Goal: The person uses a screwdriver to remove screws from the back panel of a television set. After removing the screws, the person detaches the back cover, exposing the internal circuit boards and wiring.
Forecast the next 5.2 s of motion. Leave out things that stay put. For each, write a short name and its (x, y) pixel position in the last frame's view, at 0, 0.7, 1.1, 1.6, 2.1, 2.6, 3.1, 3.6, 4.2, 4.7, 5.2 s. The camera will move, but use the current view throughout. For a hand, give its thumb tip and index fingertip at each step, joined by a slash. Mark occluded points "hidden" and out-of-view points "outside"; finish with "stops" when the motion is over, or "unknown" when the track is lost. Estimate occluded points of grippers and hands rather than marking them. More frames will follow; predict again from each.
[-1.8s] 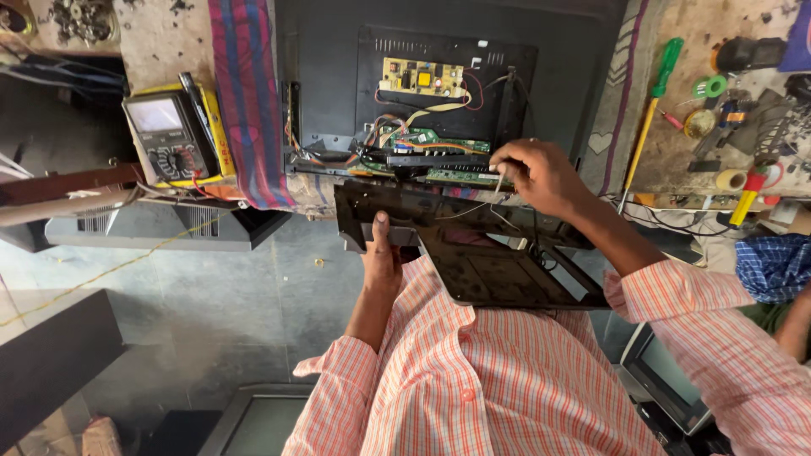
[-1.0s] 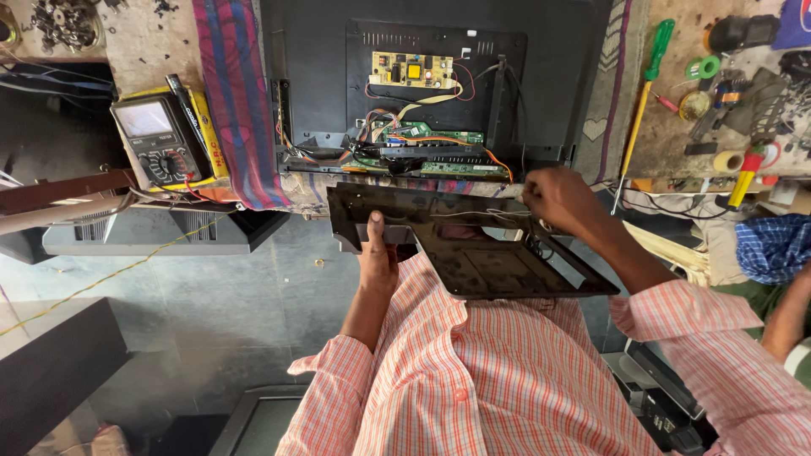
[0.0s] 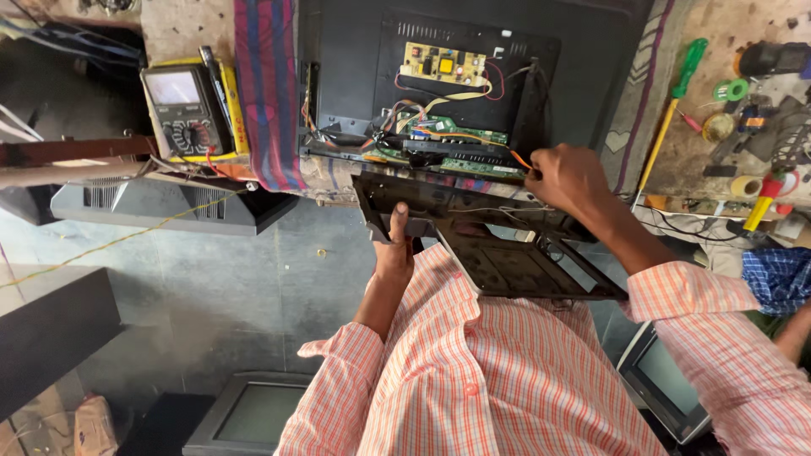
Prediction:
black plastic TV back cover: (497, 241) (491, 245) (493, 239) (492, 239) (502, 242) (506, 244) (500, 247) (495, 248) (490, 248) (477, 235) (477, 246)
black power cord: (541, 228) (541, 228) (541, 228) (541, 228) (541, 228) (541, 228) (578, 216) (553, 226) (546, 234) (551, 241) (557, 254)
left hand: (403, 207)/(396, 205) (406, 216)/(396, 206) (409, 212)/(402, 205) (407, 212)/(400, 202) (409, 214)/(405, 214) (403, 218)/(409, 219) (393, 219)/(399, 223) (390, 215)/(396, 212) (392, 207)/(394, 206) (380, 200)/(383, 202) (383, 205)/(377, 209)
right hand: (531, 175)/(542, 174) (414, 120)/(427, 117) (380, 76)/(387, 62) (459, 43)/(459, 38) (542, 119)/(542, 111) (538, 184)/(534, 165) (581, 192)/(582, 180) (620, 262)/(617, 256) (557, 283)/(559, 275) (568, 283)/(572, 286) (558, 288)/(564, 284)

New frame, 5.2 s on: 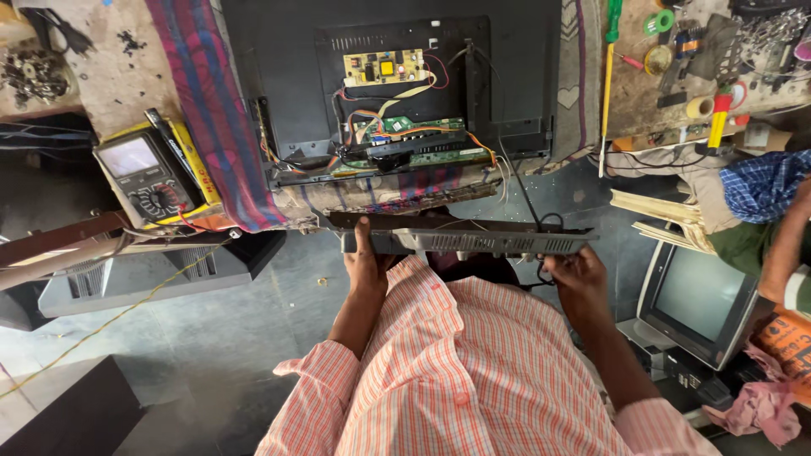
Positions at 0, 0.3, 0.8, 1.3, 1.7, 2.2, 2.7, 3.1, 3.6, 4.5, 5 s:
black plastic TV back cover: (463, 234) (457, 238) (451, 238) (449, 240) (450, 259) (460, 269) (461, 278) (469, 283) (470, 283) outside outside
black power cord: (539, 222) (531, 228) (528, 224) (513, 225) (519, 237) (499, 232) (487, 226) (601, 175) (548, 194) (523, 191) (523, 191)
left hand: (362, 221)/(359, 226) (361, 222)/(355, 229) (354, 225)/(345, 230) (349, 223)/(347, 230) (358, 228)/(351, 225) (375, 243)/(364, 237) (396, 260)/(379, 249) (395, 259)/(395, 261) (398, 269)/(400, 270) outside outside
right hand: (549, 254)/(554, 248) (533, 267)/(548, 255) (540, 265)/(537, 262) (536, 291)/(539, 270) (537, 299)/(535, 290) (554, 298)/(545, 274) (499, 257)/(499, 257) (628, 185)/(620, 189) (555, 201)/(554, 200) (529, 215)/(526, 199) (464, 216)/(456, 204)

